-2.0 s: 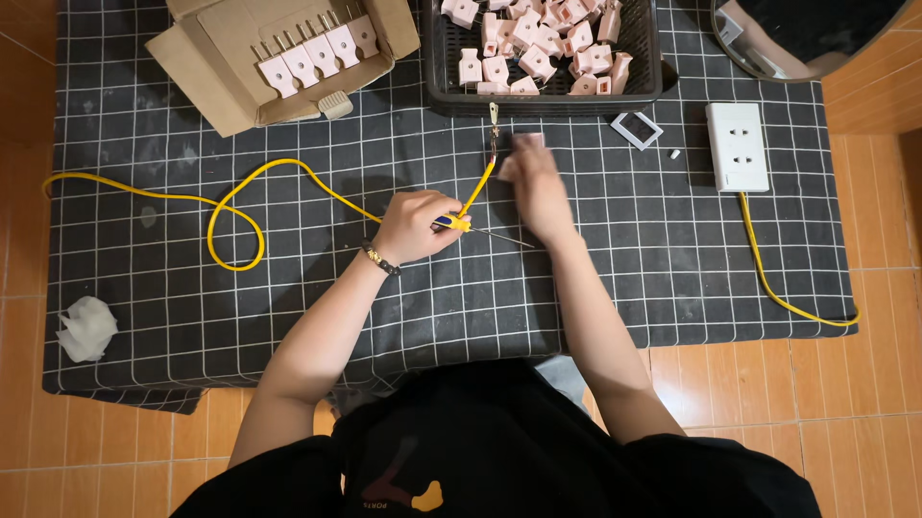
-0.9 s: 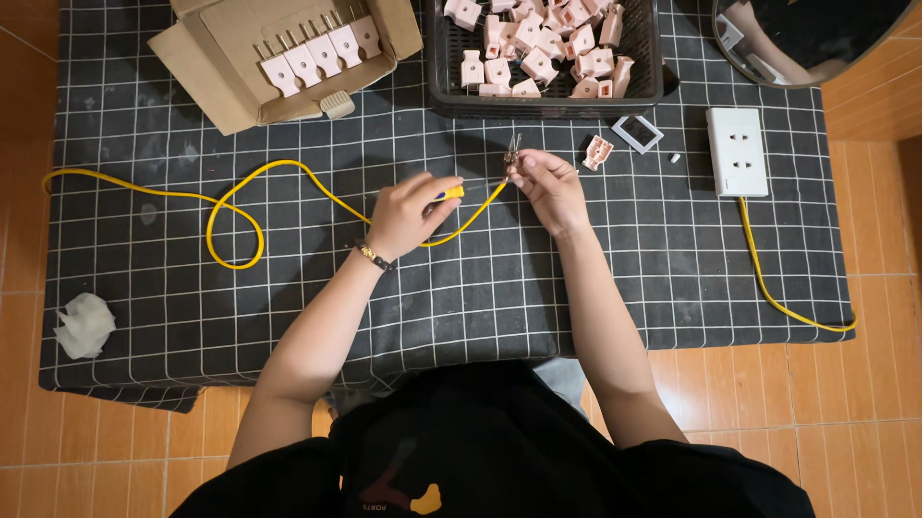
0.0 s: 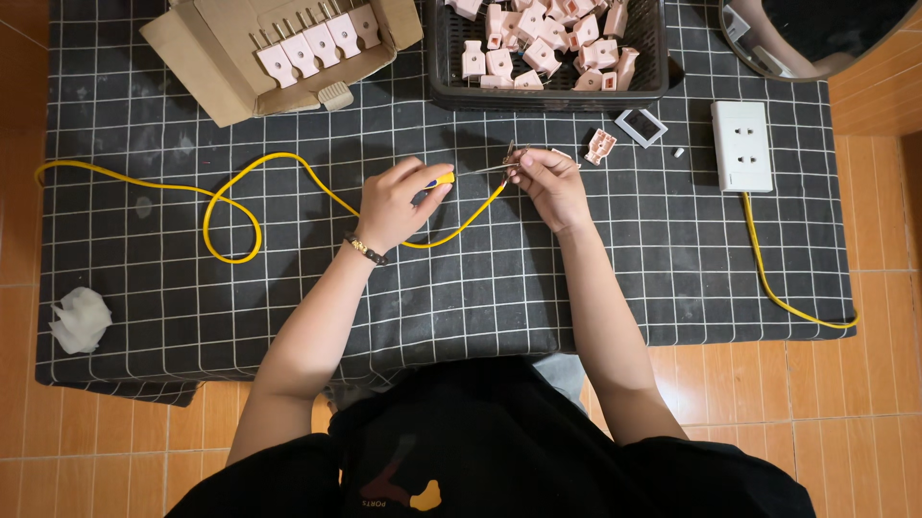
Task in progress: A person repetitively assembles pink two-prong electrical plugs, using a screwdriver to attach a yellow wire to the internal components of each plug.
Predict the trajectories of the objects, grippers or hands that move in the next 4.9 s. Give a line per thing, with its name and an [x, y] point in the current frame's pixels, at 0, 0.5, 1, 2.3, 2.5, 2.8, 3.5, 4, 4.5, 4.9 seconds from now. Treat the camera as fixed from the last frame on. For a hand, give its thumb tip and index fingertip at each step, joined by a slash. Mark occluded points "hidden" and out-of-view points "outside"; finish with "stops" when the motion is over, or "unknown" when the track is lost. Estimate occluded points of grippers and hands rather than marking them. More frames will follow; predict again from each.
yellow-handled screwdriver: [448, 177] [446, 181] [445, 178] [444, 174] [465, 207] [470, 221] [472, 226] [460, 190] [442, 171] [441, 169]
left hand: [445, 185]/[450, 171] [444, 185]/[454, 173] [444, 181]/[450, 169] [437, 168]/[442, 165] [475, 220]/[470, 201] [473, 223]/[473, 210] [472, 229]/[476, 215] [460, 199]/[465, 180] [438, 179]/[445, 162] [438, 177]/[439, 159]

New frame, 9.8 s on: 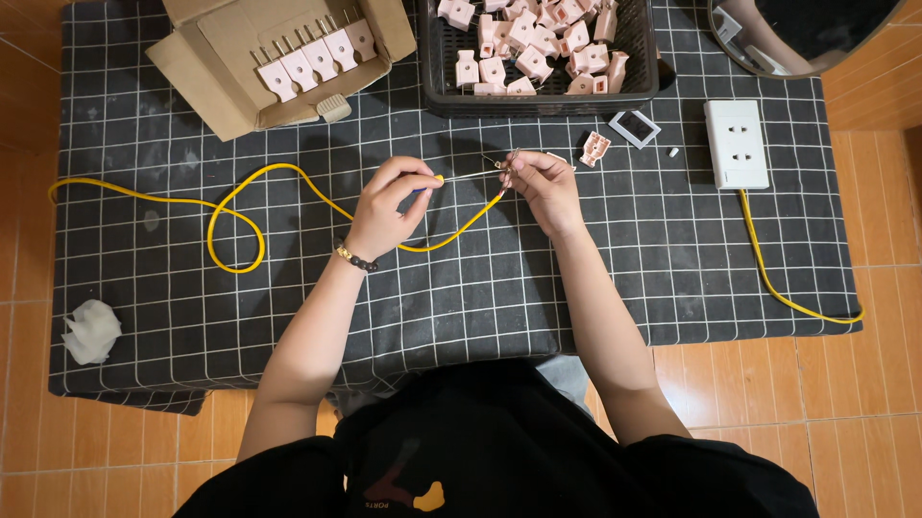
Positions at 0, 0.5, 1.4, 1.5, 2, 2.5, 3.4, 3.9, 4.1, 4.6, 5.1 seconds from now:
yellow-handled screwdriver: [438, 180] [440, 182] [439, 183] [439, 185] [439, 193] [461, 225] [431, 192] [450, 214] [448, 210] [442, 208] [441, 211]
pink plug casing half: [560, 160] [560, 160] [560, 160] [560, 160] [560, 160] [560, 160] [560, 160] [560, 160] [560, 160] [557, 167] [544, 171]
metal plug prong: [507, 167] [506, 171] [509, 170] [509, 170] [508, 169] [510, 169] [481, 198] [465, 213] [466, 208] stops
left hand: [427, 186]/[438, 183] [432, 188]/[440, 191] [432, 186]/[442, 173] [429, 177]/[438, 177] [431, 178]/[441, 179] [467, 231]/[470, 218] [439, 186]/[442, 184] [455, 201]/[463, 196] [454, 202]/[459, 198] stops
right hand: [514, 158]/[508, 150] [507, 161]/[504, 157] [506, 160]/[504, 153] [504, 160]/[504, 153] [505, 158]/[505, 150] [515, 151]/[511, 145] [504, 160]/[505, 151] [462, 204]/[457, 191] [467, 201]/[463, 177] [535, 186]/[553, 157] [530, 177]/[547, 155]

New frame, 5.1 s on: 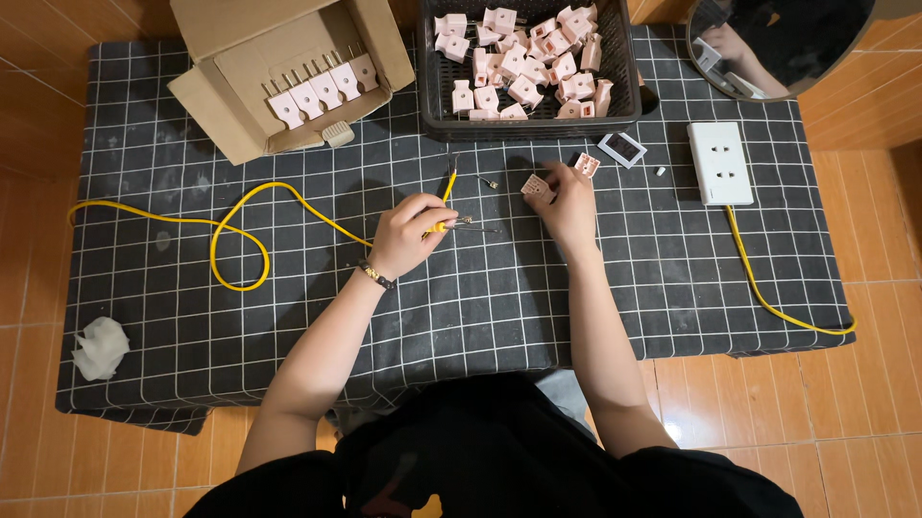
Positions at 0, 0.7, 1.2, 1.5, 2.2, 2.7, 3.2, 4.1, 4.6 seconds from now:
yellow-handled screwdriver: [439, 227] [430, 219] [436, 216] [451, 205] [449, 218] [450, 217] [449, 214] [459, 198] [461, 199]
pink plug casing half: [537, 189] [494, 201] [478, 216] [489, 210] [491, 205] [489, 213] [487, 215] [522, 180] [524, 176]
metal plug prong: [464, 219] [461, 207] [470, 203] [478, 196] [477, 206] [476, 210] [476, 206] [517, 165] [521, 163]
left hand: [451, 216]/[455, 216] [443, 208]/[452, 205] [451, 205]/[459, 199] [465, 198]/[475, 191] [463, 209]/[475, 204] [462, 210]/[472, 205] [460, 208]/[471, 199] [458, 204]/[460, 190] [460, 205]/[463, 188]
right hand: [525, 196]/[540, 175] [479, 200]/[470, 199] [464, 212]/[459, 220] [472, 201]/[474, 219] [473, 220]/[474, 211] [471, 221]/[472, 223] [474, 213]/[475, 226] [513, 172]/[508, 180] [516, 168]/[511, 175]

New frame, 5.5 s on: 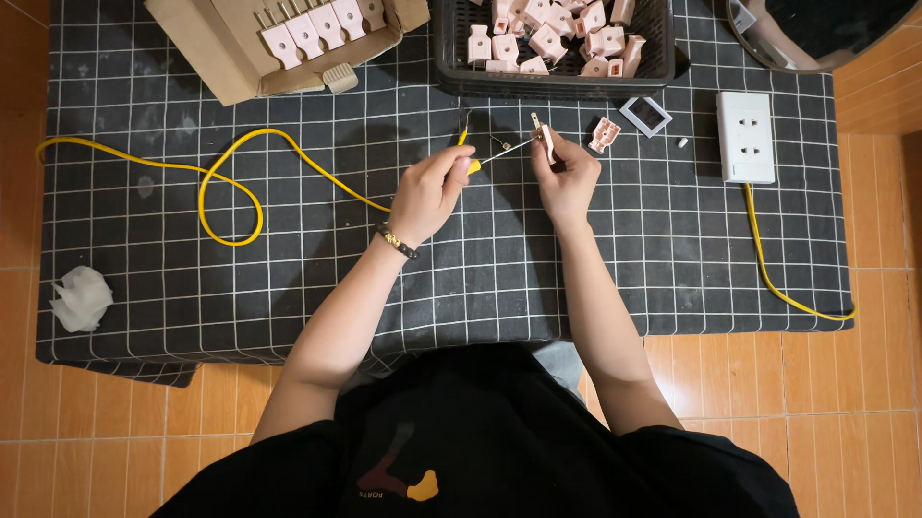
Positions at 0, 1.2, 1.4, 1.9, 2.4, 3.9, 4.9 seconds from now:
yellow-handled screwdriver: [474, 165] [471, 160] [474, 163] [474, 158] [471, 160] [463, 149] [451, 150]
pink plug casing half: [546, 144] [544, 144] [546, 143] [546, 142] [540, 146] [518, 147] [505, 169]
metal plug prong: [504, 144] [504, 144] [504, 144] [504, 144] [504, 144] hidden [473, 176]
metal plug prong: [536, 125] [532, 128] [535, 126] [535, 124] [528, 130] [508, 135] [496, 158]
left hand: [467, 162]/[474, 151] [467, 158]/[463, 147] [467, 159]/[465, 141] [471, 164]/[474, 145] [465, 156]/[464, 131] [467, 155]/[460, 141] [474, 156]/[475, 160]
right hand: [533, 137]/[537, 126] [528, 143]/[531, 139] [531, 140]/[534, 134] [532, 138]/[536, 132] [526, 145]/[530, 142] [514, 142]/[505, 142] [500, 167]/[486, 167]

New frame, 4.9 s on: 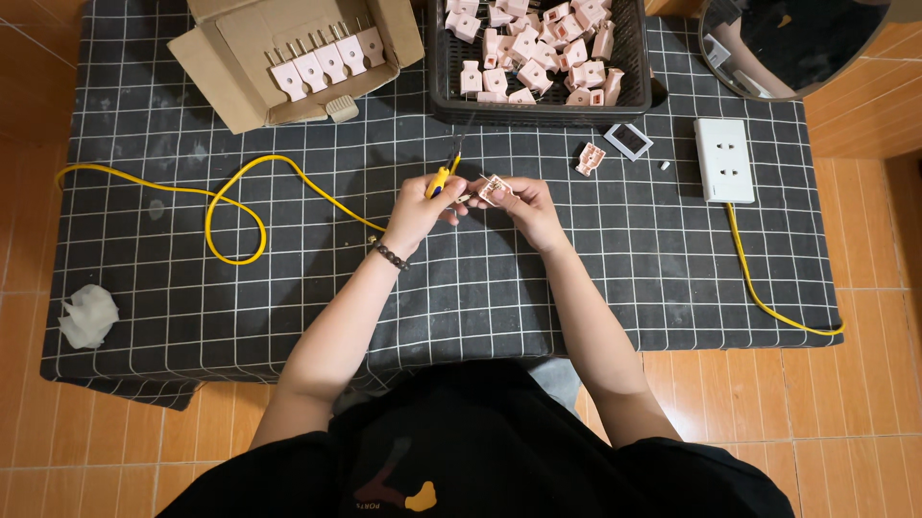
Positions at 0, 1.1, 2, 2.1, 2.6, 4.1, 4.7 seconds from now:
yellow-handled screwdriver: [445, 173] [437, 170] [457, 189] [457, 189] [459, 191] [454, 166] [466, 179]
pink plug casing half: [496, 190] [501, 176] [484, 190] [486, 190] [484, 189] [530, 165] [531, 162]
metal plug prong: [467, 197] [467, 182] [474, 191] [476, 191] [475, 192] [523, 155] [523, 152]
metal plug prong: [487, 180] [496, 160] [474, 177] [474, 177] [472, 177] [537, 153] [536, 150]
left hand: [467, 178]/[468, 182] [457, 176]/[460, 170] [464, 184]/[473, 172] [465, 183]/[472, 173] [461, 188]/[468, 178] [454, 179]/[448, 160] [465, 184]/[463, 174]
right hand: [490, 188]/[478, 188] [494, 166]/[481, 174] [466, 196]/[464, 199] [467, 198]/[466, 200] [462, 197]/[466, 204] [519, 159]/[517, 157] [522, 158]/[522, 153]

